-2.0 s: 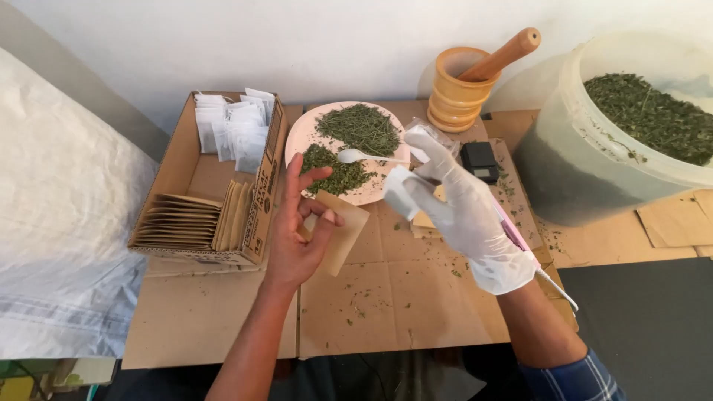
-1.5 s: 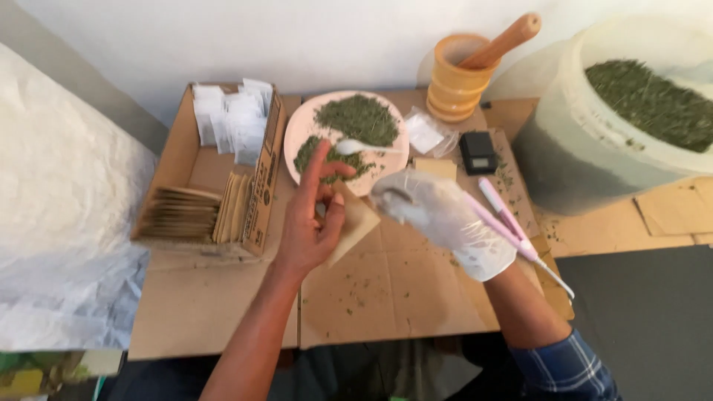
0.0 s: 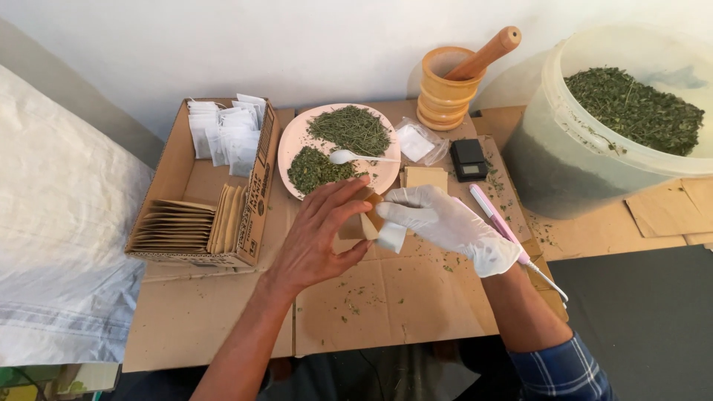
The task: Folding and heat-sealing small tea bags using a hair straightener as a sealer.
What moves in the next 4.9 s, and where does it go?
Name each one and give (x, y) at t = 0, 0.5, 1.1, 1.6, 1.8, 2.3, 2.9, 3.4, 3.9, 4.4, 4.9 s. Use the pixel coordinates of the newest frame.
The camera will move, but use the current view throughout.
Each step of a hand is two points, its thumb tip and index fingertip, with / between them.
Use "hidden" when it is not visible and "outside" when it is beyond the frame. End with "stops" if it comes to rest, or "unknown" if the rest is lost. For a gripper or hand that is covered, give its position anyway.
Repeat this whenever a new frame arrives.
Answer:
brown kraft paper pouch: (361, 219) (371, 231) (373, 246) (370, 247) (370, 253) (362, 253) (364, 244) (363, 246) (361, 236) (358, 235) (347, 233)
white filled tea bag: (391, 235) hidden hidden hidden hidden (380, 282) hidden hidden hidden hidden (393, 231)
left hand: (372, 238)/(376, 203) (372, 248)/(389, 216) (387, 272)/(390, 208) (383, 290)/(384, 205) (376, 280)/(386, 214) (375, 301)/(373, 203) (369, 278)/(361, 209) (352, 277)/(356, 204) (328, 239)/(325, 206) (358, 272)/(328, 184) (353, 264)/(344, 204)
right hand: (379, 208)/(380, 218) (371, 220)/(369, 206) (386, 234)/(369, 219) (389, 248)/(349, 226) (387, 251)/(355, 233) (371, 249)/(349, 237) (366, 244)/(356, 219) (365, 242)/(351, 223) (369, 224)/(367, 211) (379, 229)/(369, 210) (370, 222)/(368, 219)

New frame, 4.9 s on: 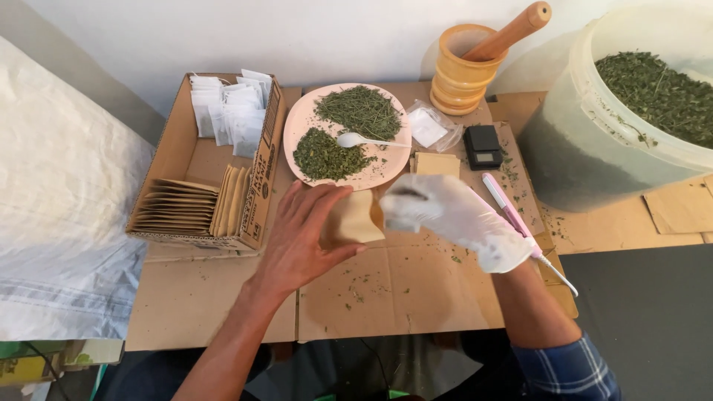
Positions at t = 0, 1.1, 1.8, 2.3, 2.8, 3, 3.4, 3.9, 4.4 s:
brown kraft paper pouch: (354, 218) (362, 217) (356, 209) (356, 206) (356, 204) (354, 203) (350, 208) stops
white filled tea bag: (402, 217) (394, 193) (384, 184) (383, 188) (379, 186) (375, 189) (368, 202) (373, 199) hidden
left hand: (360, 249)/(352, 187) (383, 249)/(349, 187) (386, 239)/(341, 184) (379, 226)/(337, 179) (379, 219)/(340, 179) (379, 216)/(340, 178) (373, 218)/(343, 185) (375, 223)/(341, 184) (371, 221)/(342, 192)
right hand: (379, 207)/(376, 204) (389, 192)/(382, 176) (375, 187)/(375, 164) (386, 187)/(387, 177) (385, 194)/(384, 185) (377, 200)/(379, 186) (371, 209)/(367, 196) (372, 205)/(370, 193) (357, 223)/(359, 210)

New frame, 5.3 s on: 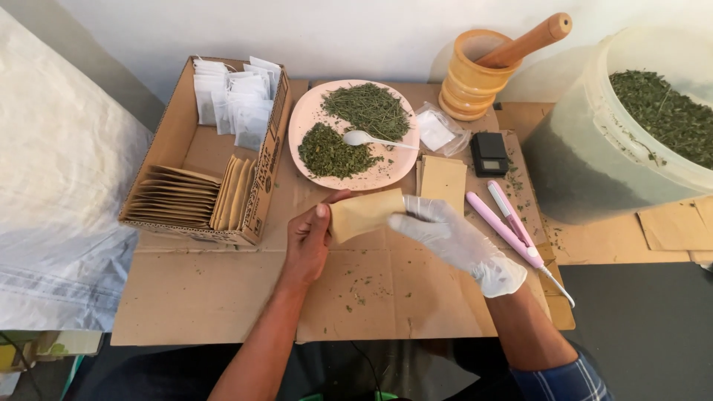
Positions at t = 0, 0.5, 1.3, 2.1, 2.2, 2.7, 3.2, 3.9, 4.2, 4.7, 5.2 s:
brown kraft paper pouch: (367, 215) (358, 209) (353, 235) (359, 222) (360, 224) (361, 222) (357, 241) (370, 230) (371, 231) (359, 214) (352, 210)
left hand: (318, 204)/(346, 196) (329, 214)/(341, 216) (374, 254)/(378, 226) (359, 235)/(363, 214) (361, 241)/(365, 219) (356, 233)/(362, 193) (365, 250)/(374, 222) (351, 241)/(358, 222) (359, 238)/(366, 232) (348, 222)/(354, 220) (348, 223)/(347, 207)
right hand: (380, 221)/(370, 209) (371, 213)/(362, 199) (372, 262)/(351, 238) (372, 246)/(352, 220) (375, 245)/(353, 226) (372, 244)/(350, 227) (376, 264)/(360, 250) (377, 242)/(362, 230) (370, 239)/(359, 229) (394, 221)/(390, 207) (392, 217)/(402, 183)

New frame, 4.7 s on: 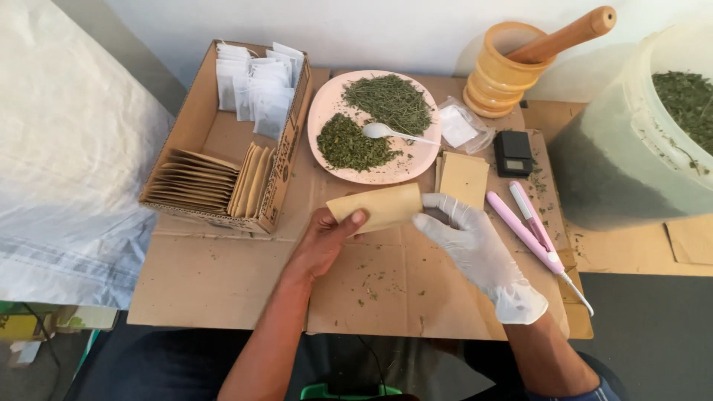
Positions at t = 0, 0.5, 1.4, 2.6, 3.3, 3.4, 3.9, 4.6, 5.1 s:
brown kraft paper pouch: (375, 208) (368, 204) (383, 261) (383, 246) (403, 231) (395, 221) (391, 212) (397, 232) (398, 221)
pink hair straightener: (528, 231) (528, 231) (528, 231) (528, 231) (528, 231) (528, 231) (521, 217) (462, 229) (455, 234)
left hand: (364, 216)/(369, 214) (363, 217)/(363, 201) (373, 218)/(376, 217) (370, 223)/(375, 218) (389, 244)/(396, 228) (383, 235)/(385, 220) (378, 227)/(380, 214) (387, 238)/(390, 226) (386, 233)/(389, 225)
right hand: (412, 217)/(408, 203) (410, 213)/(422, 179) (391, 234)/(396, 235) (399, 227)/(398, 226) (435, 216)/(438, 200) (456, 208)/(465, 185) (509, 239)/(544, 218) (450, 264)/(471, 208) (445, 263)/(457, 218)

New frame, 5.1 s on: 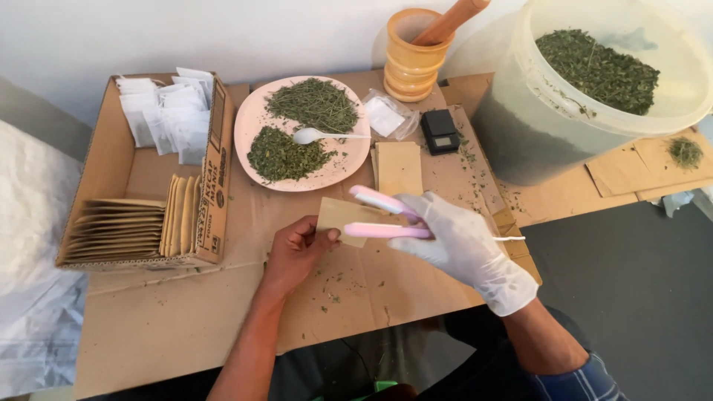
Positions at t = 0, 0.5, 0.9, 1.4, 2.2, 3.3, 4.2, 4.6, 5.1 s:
brown kraft paper pouch: (345, 218) (353, 232) (353, 231) (352, 247) (346, 251) hidden (341, 222) (344, 210) (346, 202)
pink hair straightener: (396, 218) (384, 217) (381, 216) (368, 232) (360, 231) (358, 224) (360, 197) (366, 184) (372, 177)
left hand: (336, 233)/(338, 223) (342, 241)/(345, 230) (344, 241)/(347, 224) (346, 249)/(338, 207) (345, 245)/(342, 220) (339, 236)/(341, 213) (332, 208)/(330, 181) (349, 214)/(352, 210) (320, 191)/(346, 180)
right hand: (393, 248)/(396, 203) (384, 235)/(386, 207) (383, 231)/(383, 209) (373, 246)/(372, 224) (368, 240)/(365, 218) (363, 231)/(365, 212) (361, 213)/(364, 187) (371, 198)/(374, 173) (373, 187)/(373, 165)

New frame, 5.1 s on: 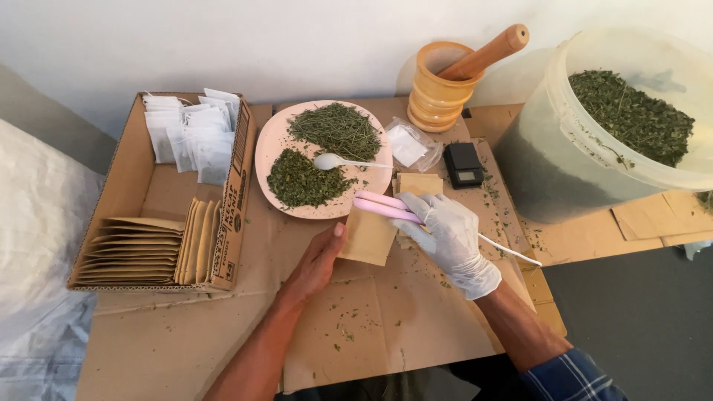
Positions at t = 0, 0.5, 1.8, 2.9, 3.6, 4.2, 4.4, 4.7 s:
brown kraft paper pouch: (369, 235) (368, 227) (375, 222) stops
pink hair straightener: (396, 209) (397, 203) (407, 203) (404, 197) (404, 196) (405, 203) stops
left hand: (344, 223)/(368, 211) (338, 217)/(370, 240) (345, 225)/(357, 210) (350, 229)/(361, 211) (351, 229)/(360, 211) (343, 225)/(348, 207) stops
right hand: (395, 220)/(397, 197) (396, 216)/(401, 192) (407, 214)/(412, 194) (404, 208)/(412, 189) (405, 208)/(412, 187) (404, 211)/(405, 201) (409, 213)/(407, 208) (409, 214)/(404, 222)

